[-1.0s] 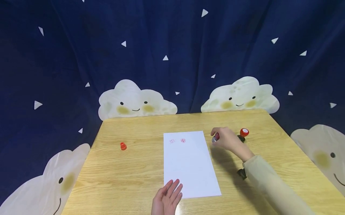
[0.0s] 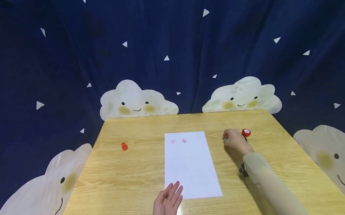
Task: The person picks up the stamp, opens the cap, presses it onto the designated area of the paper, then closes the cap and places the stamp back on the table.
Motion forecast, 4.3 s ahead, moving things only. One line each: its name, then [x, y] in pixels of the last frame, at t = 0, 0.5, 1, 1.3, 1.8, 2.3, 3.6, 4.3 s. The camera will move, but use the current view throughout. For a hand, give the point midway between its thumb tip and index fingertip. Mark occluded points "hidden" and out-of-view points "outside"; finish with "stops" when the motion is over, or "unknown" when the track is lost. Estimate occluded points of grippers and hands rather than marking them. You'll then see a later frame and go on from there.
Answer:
left hand: [171, 186] [171, 186] [168, 182] [158, 176] [131, 163] [122, 159] [117, 157] [118, 153]
right hand: [226, 140] [226, 140] [222, 135] [216, 129] [187, 137] [159, 134] [128, 145] [125, 149]

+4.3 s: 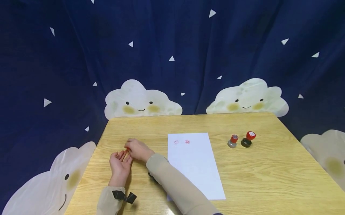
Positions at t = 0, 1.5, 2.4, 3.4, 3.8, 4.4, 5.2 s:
small red stamp: [128, 149] [148, 156] [167, 180] [174, 191] [175, 191] stops
round red stamp cap: hidden [146, 160] [164, 182] [171, 194] [173, 194] stops
left hand: [121, 152] [145, 155] [165, 178] [171, 190] stops
right hand: [129, 149] [147, 157] [167, 179] [175, 192] [176, 193] stops

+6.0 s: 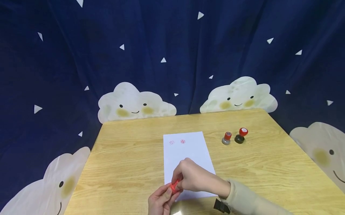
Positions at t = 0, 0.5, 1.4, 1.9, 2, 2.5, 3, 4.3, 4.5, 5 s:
small red stamp: [176, 185] [175, 185] [175, 183] [175, 185] [175, 186] [177, 180] [194, 145] [193, 138] stops
right hand: [178, 187] [176, 187] [175, 185] [176, 188] [175, 187] [178, 182] [194, 147] [196, 138] stops

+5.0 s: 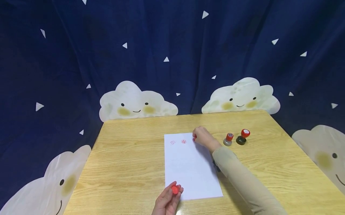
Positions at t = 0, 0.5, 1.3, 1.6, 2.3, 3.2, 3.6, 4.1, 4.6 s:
small red stamp: [195, 139] [195, 138] [195, 140] [195, 140] [195, 139] [195, 139] [199, 131] [198, 137] [185, 169]
round red stamp cap: [175, 189] [175, 190] [175, 190] [175, 190] [176, 190] [175, 190] [174, 188] [175, 184] [178, 179]
left hand: [175, 186] [176, 186] [176, 186] [176, 185] [177, 186] [176, 186] [175, 184] [175, 181] [179, 176]
right hand: [197, 139] [195, 137] [197, 139] [197, 138] [197, 138] [197, 137] [199, 131] [199, 136] [186, 168]

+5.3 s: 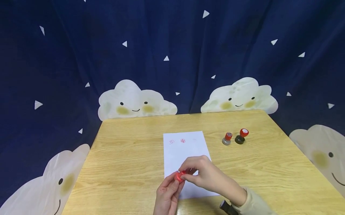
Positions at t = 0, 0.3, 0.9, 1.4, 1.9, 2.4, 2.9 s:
small red stamp: [181, 176] [180, 176] [181, 179] [182, 179] [196, 162] [212, 139] [213, 139]
round red stamp cap: [178, 178] [177, 178] [178, 180] [179, 181] [192, 164] [209, 140] [212, 141]
left hand: [180, 176] [179, 176] [180, 178] [181, 178] [183, 179] [182, 181] [177, 183]
right hand: [182, 175] [182, 177] [183, 180] [179, 182] [193, 164] [210, 140] [212, 142]

